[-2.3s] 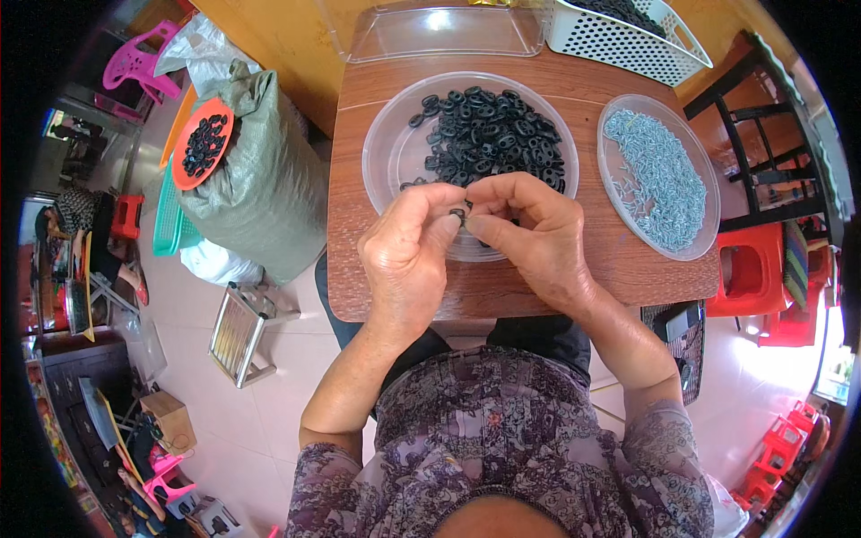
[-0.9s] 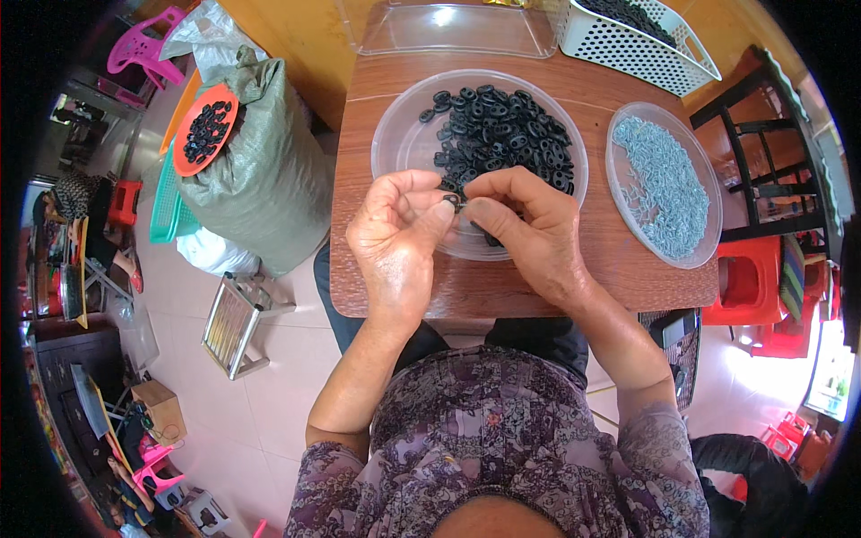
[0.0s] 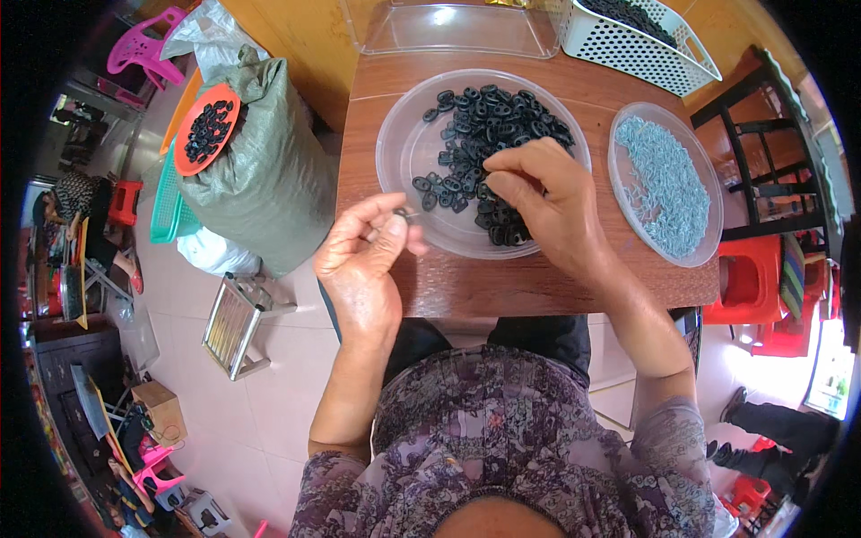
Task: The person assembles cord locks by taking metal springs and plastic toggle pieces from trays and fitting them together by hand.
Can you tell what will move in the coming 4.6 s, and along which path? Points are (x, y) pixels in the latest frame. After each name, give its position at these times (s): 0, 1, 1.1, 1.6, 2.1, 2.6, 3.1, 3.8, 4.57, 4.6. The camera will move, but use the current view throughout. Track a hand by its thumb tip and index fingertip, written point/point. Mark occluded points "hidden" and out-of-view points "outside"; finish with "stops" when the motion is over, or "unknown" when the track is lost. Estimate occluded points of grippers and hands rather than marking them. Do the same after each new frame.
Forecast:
black plastic cord lock plunger: (401, 213) (395, 210) (405, 206) (432, 200) (439, 203) (445, 206) (459, 213) hidden hidden hidden
small metal spring: (413, 215) (407, 208) (416, 204) (442, 197) (449, 201) (452, 204) (464, 206) hidden hidden hidden
black oval cord lock housing: hidden (435, 180) (446, 185) (466, 190) (460, 194) (466, 194) (468, 191) (461, 198) stops
left hand: (400, 217)/(397, 196) (393, 212)/(392, 194) (400, 209)/(398, 190) (427, 201)/(424, 182) (433, 204)/(432, 189) (438, 207)/(438, 192) (450, 212)/(440, 196) (445, 212)/(434, 196) (453, 206)/(445, 187) (453, 206)/(445, 186)
right hand: (496, 180)/(499, 169) (443, 190)/(438, 175) (457, 184)/(444, 172) (474, 179)/(468, 192) (468, 197)/(457, 189) (474, 195)/(462, 185) (480, 183)/(468, 181) (475, 197)/(463, 187) (478, 200)/(470, 189) (478, 200)/(470, 189)

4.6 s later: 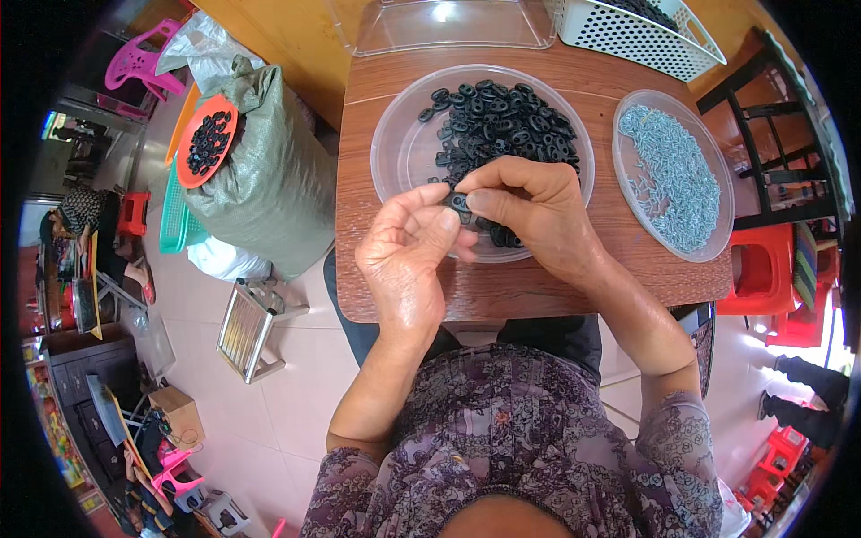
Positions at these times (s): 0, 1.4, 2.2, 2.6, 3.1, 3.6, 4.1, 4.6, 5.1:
black oval cord lock housing: (460, 200) (456, 208) (443, 222) (448, 219) (473, 202) hidden hidden hidden hidden
left hand: (449, 210)/(441, 189) (442, 222)/(439, 185) (427, 245)/(418, 210) (432, 241)/(424, 208) (446, 215)/(444, 184) (361, 161)/(350, 144) (421, 174)/(432, 159) (418, 178)/(427, 165) (411, 164)/(419, 151)
right hand: (475, 202)/(466, 190) (469, 235)/(472, 197) (449, 245)/(456, 207) (455, 238)/(461, 200) (482, 220)/(488, 193) outside (629, 70)/(625, 61) (658, 159)/(659, 156) (618, 164)/(618, 160)

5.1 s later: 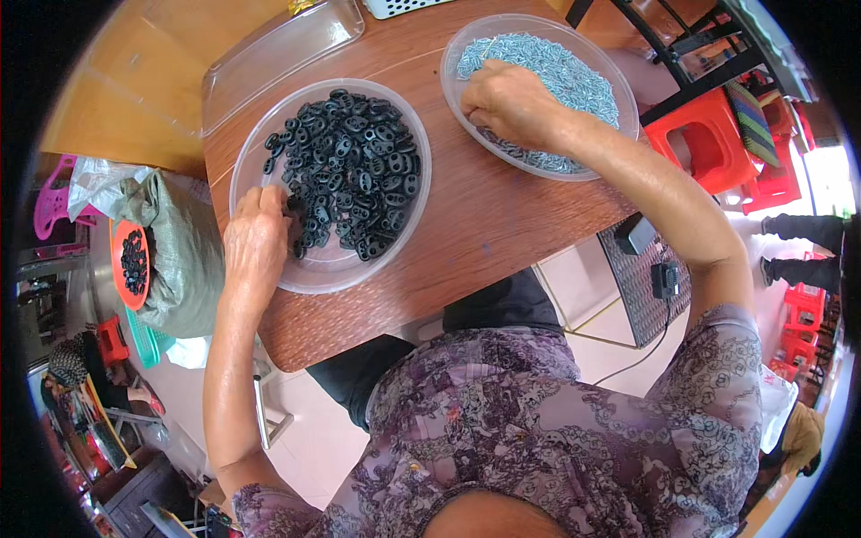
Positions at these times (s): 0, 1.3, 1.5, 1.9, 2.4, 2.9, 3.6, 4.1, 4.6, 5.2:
black plastic cord lock plunger: hidden (292, 217) (291, 228) (289, 246) (287, 253) (287, 260) (286, 256) (259, 244) (232, 260) (244, 278)
small metal spring: hidden hidden hidden (298, 243) (299, 251) (298, 254) (293, 252) (263, 252) (233, 251) (244, 269)
left hand: (277, 216)/(277, 202) (283, 216)/(285, 202) (283, 229)/(282, 211) (281, 242)/(267, 228) (294, 257)/(271, 235) (290, 265)/(270, 241) (290, 260)/(266, 247) (264, 246)/(239, 234) (230, 262)/(220, 244) (240, 281)/(233, 265)
right hand: (476, 112)/(475, 108) (364, 185)/(354, 175) (317, 218)/(308, 214) (310, 238)/(304, 233) (307, 248)/(301, 225) (308, 252)/(298, 228) (302, 252)/(296, 238) (273, 227)/(276, 220) (295, 218)/(285, 211) (304, 237)/(299, 228)

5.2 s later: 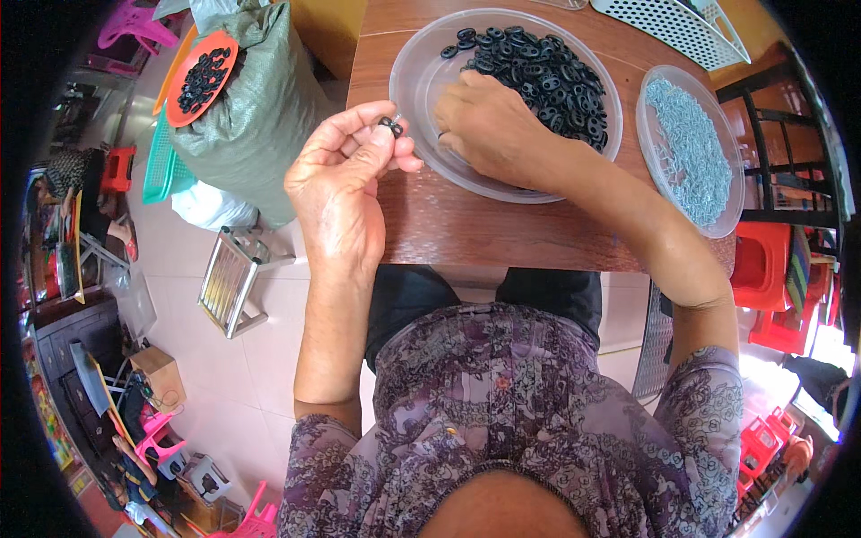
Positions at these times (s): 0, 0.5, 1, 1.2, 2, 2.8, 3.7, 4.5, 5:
black plastic cord lock plunger: (390, 126) (434, 110) (449, 112) (453, 116) (475, 140) hidden hidden (480, 151) (483, 152)
small metal spring: (397, 118) (438, 99) (454, 103) (460, 110) (480, 129) (472, 133) hidden hidden hidden
black oval cord lock housing: hidden (461, 117) (472, 125) (475, 130) (481, 115) (476, 120) (476, 126) (479, 136) (484, 139)
left hand: (386, 127)/(385, 107) (429, 109)/(425, 94) (445, 111)/(432, 92) (448, 116)/(440, 99) (472, 136)/(448, 111) (462, 141)/(444, 111) (473, 139)/(455, 107) (469, 149)/(462, 111) (477, 155)/(466, 118)
right hand: (449, 133)/(452, 122) (470, 130)/(485, 120) (482, 140)/(489, 119) (489, 134)/(488, 114) (499, 108)/(493, 108) (492, 117)/(488, 108) (498, 127)/(493, 122) (492, 165)/(490, 120) (496, 168)/(497, 129)

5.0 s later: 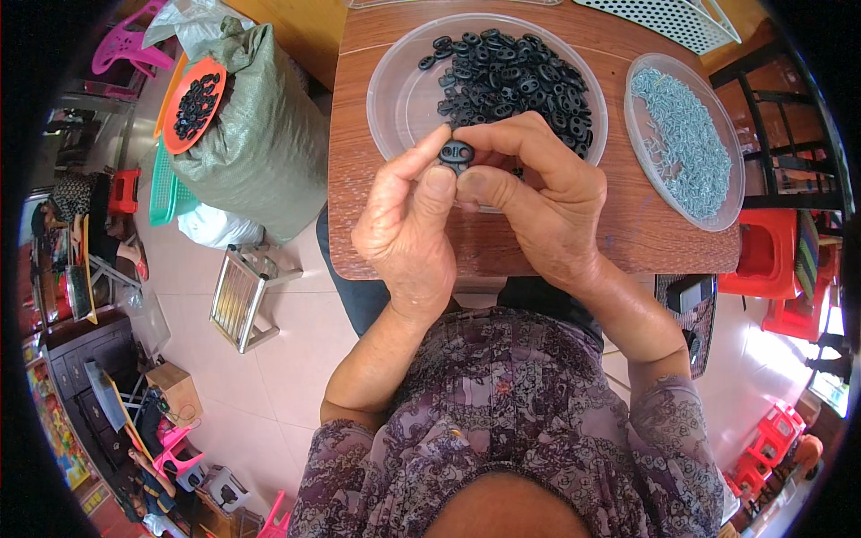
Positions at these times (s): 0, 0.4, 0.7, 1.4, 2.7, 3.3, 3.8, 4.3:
black plastic cord lock plunger: hidden hidden hidden hidden hidden (440, 150) (423, 135) (438, 121)
left hand: (448, 171)/(438, 133) (448, 177)/(437, 140) (440, 174)/(433, 139) (440, 169)/(433, 143) (411, 134)/(404, 114) (434, 160)/(439, 137) (424, 132)/(423, 140) (435, 115)/(438, 119)
right hand: (472, 181)/(469, 142) (468, 180)/(469, 143) (465, 181)/(470, 145) (471, 170)/(474, 141) outside outside (651, 82)/(650, 75) (644, 121)/(648, 117)

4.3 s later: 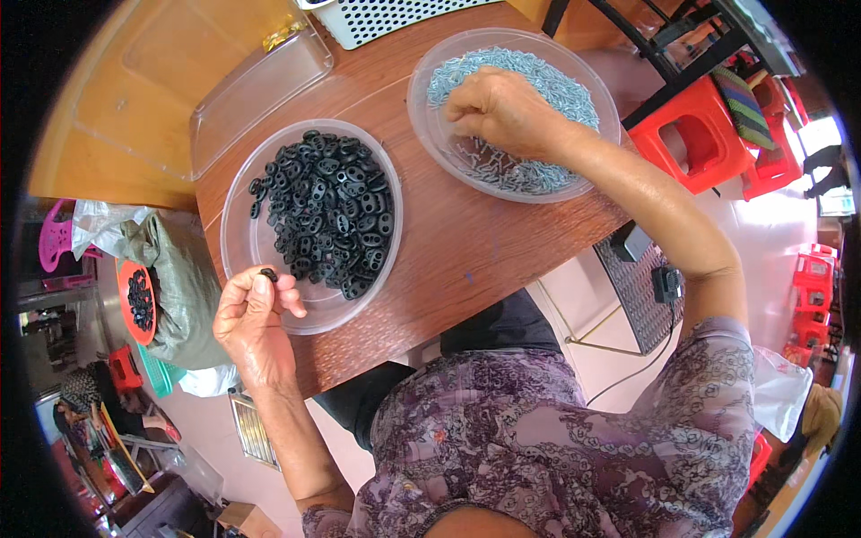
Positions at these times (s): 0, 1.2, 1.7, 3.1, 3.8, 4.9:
black plastic cord lock plunger: (268, 274) (286, 279) (284, 271) (282, 283) (274, 287) (298, 287)
small metal spring: hidden hidden (342, 106) (276, 281) (295, 288) (303, 289)
left hand: (260, 274)/(269, 270) (281, 283)/(276, 272) (278, 273)/(282, 263) (270, 285)/(271, 275) (271, 291)/(269, 281) (295, 293)/(290, 282)
right hand: (461, 122)/(463, 115) (373, 135)/(382, 128) (352, 105)/(361, 97) (298, 272)/(277, 273) (301, 277)/(287, 258) (306, 285)/(289, 265)

